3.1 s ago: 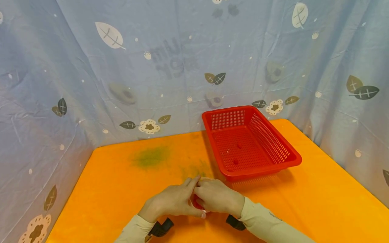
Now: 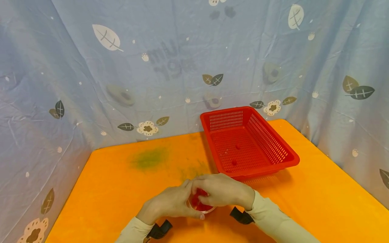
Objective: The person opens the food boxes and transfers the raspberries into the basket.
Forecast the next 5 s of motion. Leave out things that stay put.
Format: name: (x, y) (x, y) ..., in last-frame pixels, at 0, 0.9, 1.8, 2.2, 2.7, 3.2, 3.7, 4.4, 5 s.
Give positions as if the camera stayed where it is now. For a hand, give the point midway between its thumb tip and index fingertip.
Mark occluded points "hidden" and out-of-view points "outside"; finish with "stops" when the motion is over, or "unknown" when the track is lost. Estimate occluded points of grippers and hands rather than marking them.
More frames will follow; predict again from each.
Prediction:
red raspberry: (200, 192) (196, 184) (195, 175) (197, 172) (201, 166) (204, 160) (210, 153) (224, 143) (228, 140)
right hand: (199, 199) (196, 189) (196, 180) (197, 178) (201, 171) (203, 165) (210, 156) (223, 146) (228, 143)

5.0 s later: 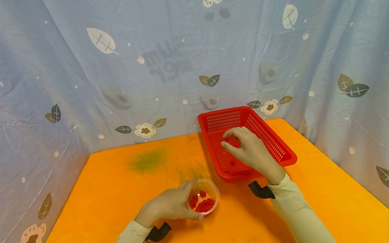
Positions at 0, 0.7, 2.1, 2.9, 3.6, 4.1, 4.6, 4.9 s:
red raspberry: (225, 140) (228, 136) (233, 135) (235, 136) (224, 168) stops
right hand: (225, 143) (227, 139) (232, 136) (233, 137) (232, 138) (218, 153) (208, 165) (200, 175)

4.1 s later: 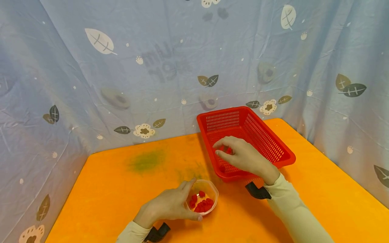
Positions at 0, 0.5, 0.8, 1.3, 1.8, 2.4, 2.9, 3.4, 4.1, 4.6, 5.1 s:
right hand: (217, 153) (207, 165) (199, 175) (194, 189) (197, 196) (201, 203) (203, 209) (203, 211) (201, 210) (205, 209) (201, 207)

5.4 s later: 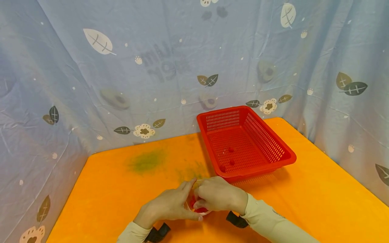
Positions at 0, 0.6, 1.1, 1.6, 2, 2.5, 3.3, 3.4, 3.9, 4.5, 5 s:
red raspberry: hidden (198, 195) (198, 189) (197, 182) (200, 175) (208, 164) (219, 150) (220, 150) (221, 148) (221, 148) (225, 144)
right hand: (199, 209) (197, 202) (198, 197) (195, 190) (197, 182) (205, 171) (216, 157) (217, 156) (218, 154) (219, 153) (222, 149)

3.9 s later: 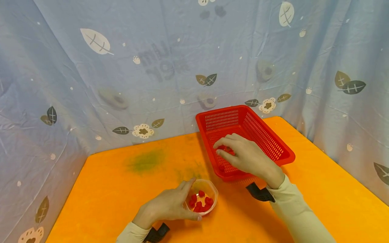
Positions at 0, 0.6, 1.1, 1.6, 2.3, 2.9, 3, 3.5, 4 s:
red raspberry: (220, 148) (220, 147) (224, 144) (228, 140) (233, 138) (236, 138) (236, 138) (235, 139) hidden
right hand: (217, 153) (217, 152) (221, 149) (225, 145) (231, 142) (234, 141) (234, 141) (234, 142) (230, 144)

